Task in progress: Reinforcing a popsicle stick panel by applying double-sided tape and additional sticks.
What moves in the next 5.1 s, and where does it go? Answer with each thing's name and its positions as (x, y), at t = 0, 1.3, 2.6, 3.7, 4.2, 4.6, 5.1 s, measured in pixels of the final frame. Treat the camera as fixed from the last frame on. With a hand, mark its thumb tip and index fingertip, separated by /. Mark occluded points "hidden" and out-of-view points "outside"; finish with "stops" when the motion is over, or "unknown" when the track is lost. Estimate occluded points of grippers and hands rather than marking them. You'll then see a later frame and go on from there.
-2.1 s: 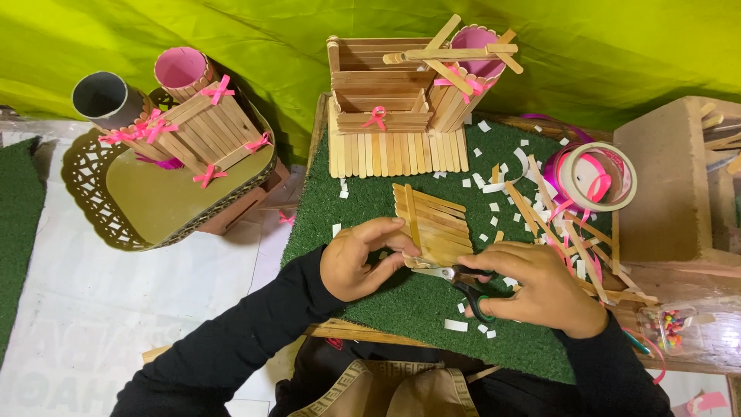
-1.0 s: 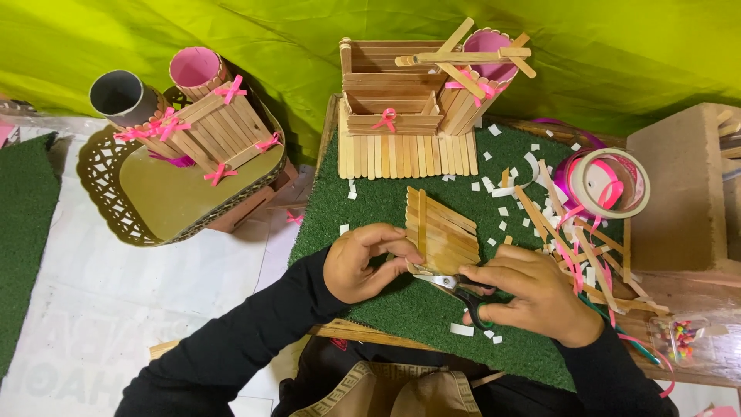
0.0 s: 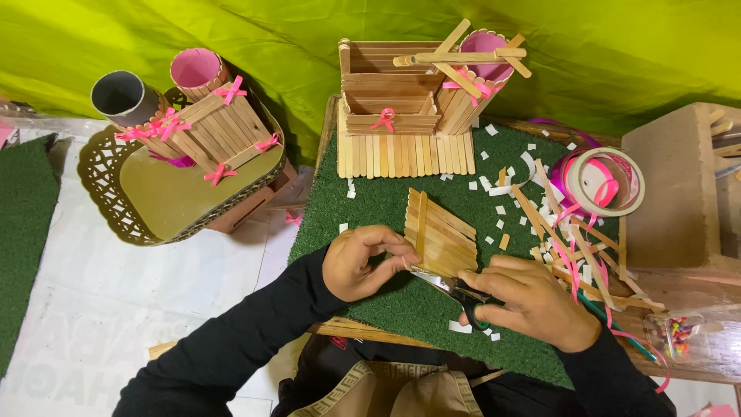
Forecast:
popsicle stick panel: (440, 233) (502, 268) (486, 247) (467, 248) (482, 229) (489, 235) (489, 243)
black-handled scissors: (455, 288) (592, 210) (529, 201) (497, 220) (545, 220) (540, 234) (543, 233)
left hand: (408, 262)/(400, 242) (437, 301)/(444, 303) (482, 222)/(484, 210) (481, 212)/(471, 224) (474, 202)/(468, 210) (482, 212)/(480, 212) (481, 217)/(477, 221)
right hand: (471, 309)/(462, 275) (556, 224)/(566, 196) (497, 212)/(523, 179) (500, 216)/(508, 196) (531, 223)/(554, 197) (552, 245)/(558, 211) (555, 238)/(553, 215)

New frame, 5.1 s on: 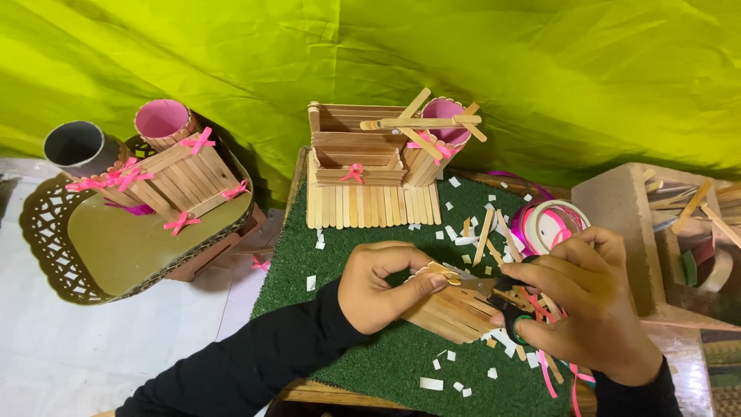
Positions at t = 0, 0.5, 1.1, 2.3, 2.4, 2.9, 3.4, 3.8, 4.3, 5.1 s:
popsicle stick panel: (452, 305) (445, 301) (447, 313) (449, 328) (448, 329) (443, 320) (450, 293) (443, 295) (440, 287) (454, 254)
black-handled scissors: (502, 291) (498, 286) (504, 291) (498, 309) (498, 310) (495, 306) (551, 264) (532, 276) (568, 263) (568, 263)
left hand: (443, 279)/(440, 282) (441, 277)/(438, 277) (444, 281)/(443, 283) (447, 294)/(434, 295) (448, 292)/(434, 297) (445, 282)/(424, 294) (427, 255)/(429, 243) (430, 250)/(417, 230) (439, 250)/(426, 240) (386, 207)/(419, 212)
right hand: (514, 295)/(510, 274) (516, 284)/(510, 271) (524, 296)/(516, 273) (521, 315)/(511, 296) (520, 316)/(512, 298) (492, 361)/(505, 287) (558, 311)/(562, 290) (542, 312)/(544, 289) (456, 269)/(463, 201) (480, 236)/(516, 178)

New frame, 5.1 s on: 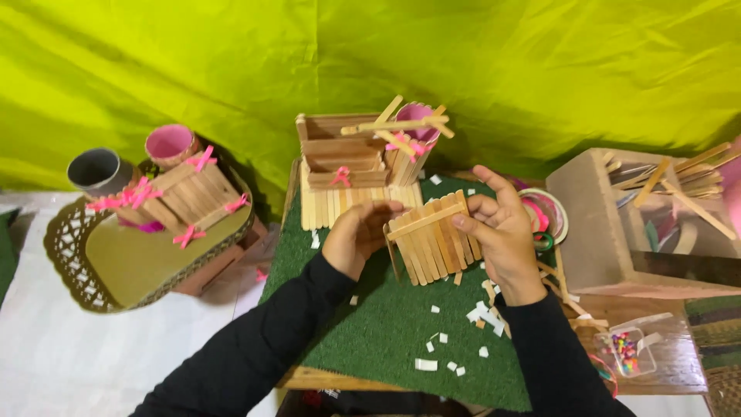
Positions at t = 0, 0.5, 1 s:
popsicle stick panel: (433, 239) (445, 228) (442, 230)
left hand: (369, 202)/(400, 205) (407, 230)/(407, 219) (413, 231)/(407, 227)
right hand: (453, 220)/(481, 166) (469, 211)/(503, 167) (464, 214)/(499, 170)

